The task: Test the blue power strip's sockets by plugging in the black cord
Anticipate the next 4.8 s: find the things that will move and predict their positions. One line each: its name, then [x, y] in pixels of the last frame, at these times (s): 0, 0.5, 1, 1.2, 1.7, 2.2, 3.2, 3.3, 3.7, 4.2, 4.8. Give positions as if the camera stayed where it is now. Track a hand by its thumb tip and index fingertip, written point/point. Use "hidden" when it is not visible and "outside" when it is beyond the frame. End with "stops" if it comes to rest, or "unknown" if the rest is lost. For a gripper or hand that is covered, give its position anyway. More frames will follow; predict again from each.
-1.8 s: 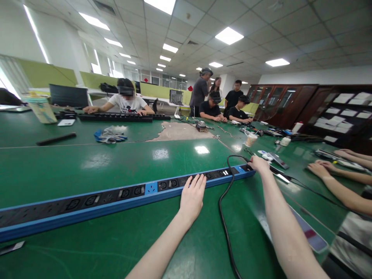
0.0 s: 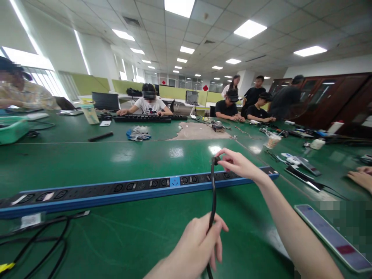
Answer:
black power cord with plug: [213, 208] [192, 236] [156, 238] [136, 231] [95, 242] [89, 246] [57, 259] [57, 258] [61, 254] [61, 255] [57, 257]
left hand: [220, 220]/[226, 230] [167, 251]/[176, 257] [64, 186]/[69, 181] [59, 186]/[68, 182] [56, 187]/[65, 183] [57, 186]/[66, 183] [57, 187]/[66, 183] [56, 187]/[64, 183] stops
right hand: [220, 163]/[216, 159] [167, 190]/[169, 188] [110, 191]/[117, 190] [86, 171]/[95, 170] [57, 187]/[74, 181] [54, 188]/[71, 185] [46, 197]/[64, 189] unknown

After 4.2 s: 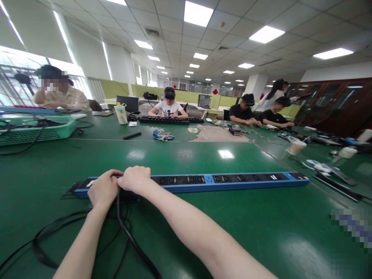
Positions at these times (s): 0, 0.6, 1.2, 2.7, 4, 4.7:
black power cord with plug: [127, 231] [125, 232] [136, 226] [196, 203] [192, 222] [191, 223]
right hand: [119, 178]/[128, 176] [118, 178]/[128, 176] [118, 167]/[131, 168] [167, 142]/[164, 138] [139, 178]/[138, 180] [137, 180]/[140, 181]

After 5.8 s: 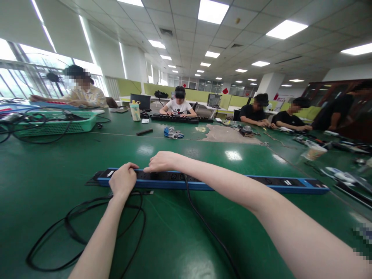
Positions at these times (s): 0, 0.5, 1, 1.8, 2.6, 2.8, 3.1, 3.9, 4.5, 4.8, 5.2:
black power cord with plug: [201, 219] [202, 219] [203, 220] [207, 220] stops
right hand: [152, 171]/[151, 172] [155, 168]/[151, 171] [154, 172]/[156, 172] [165, 170]/[167, 170] [166, 173]/[166, 174] [164, 175]/[166, 174] [163, 176]/[167, 175] [164, 176]/[168, 176] [164, 175]/[167, 175] [163, 172]/[167, 173] [165, 171]/[167, 172]

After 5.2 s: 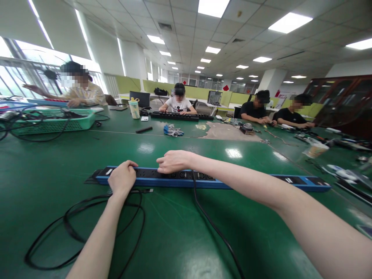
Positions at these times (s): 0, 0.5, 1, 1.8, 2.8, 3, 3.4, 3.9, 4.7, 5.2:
black power cord with plug: [209, 218] [187, 209] [213, 216] [198, 219] [191, 222] [192, 220] [195, 223] [193, 220] [194, 222] [192, 220]
left hand: [130, 167]/[136, 166] [130, 167]/[135, 166] [136, 165]/[140, 165] [186, 172]/[186, 171] stops
right hand: [164, 168]/[166, 170] [190, 148]/[188, 142] [205, 162]/[206, 163] [197, 166]/[198, 166] [193, 170]/[193, 167] [193, 170]/[193, 167] [193, 172]/[192, 169] [194, 165]/[197, 170] [194, 171]/[192, 169] [193, 172]/[193, 169]

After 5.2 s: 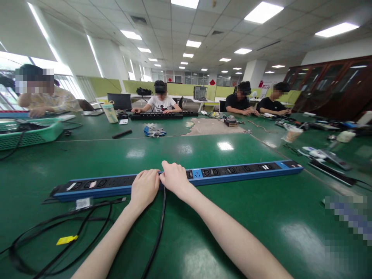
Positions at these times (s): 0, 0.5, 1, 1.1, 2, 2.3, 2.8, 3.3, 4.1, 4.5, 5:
black power cord with plug: [162, 225] [167, 223] [203, 220] [203, 219] [197, 227] [198, 227] [197, 227] [197, 227] [198, 222] [221, 218] [229, 220]
right hand: [164, 174]/[164, 170] [168, 165]/[170, 165] [204, 159]/[206, 159] [203, 162]/[205, 162] [197, 169]/[197, 168] [197, 170]/[197, 168] [196, 169]/[196, 168] [196, 170]/[196, 169] [197, 166]/[198, 167] [223, 154]/[224, 154] [227, 164]/[228, 164]

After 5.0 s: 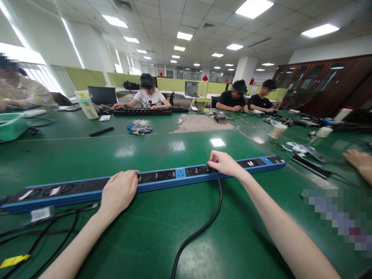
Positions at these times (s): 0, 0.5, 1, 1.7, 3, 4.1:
black power cord with plug: [210, 222] [210, 221] [209, 223] [207, 227] [206, 227] [227, 217]
left hand: [136, 178]/[140, 174] [137, 178]/[140, 175] [137, 178]/[140, 175] [194, 178]/[196, 168] [201, 178]/[199, 165] [201, 178]/[199, 165]
right hand: [210, 163]/[212, 163] [211, 163]/[212, 162] [208, 165]/[209, 165] [209, 165]/[209, 163] [207, 165]/[212, 168] [228, 146]/[233, 156]

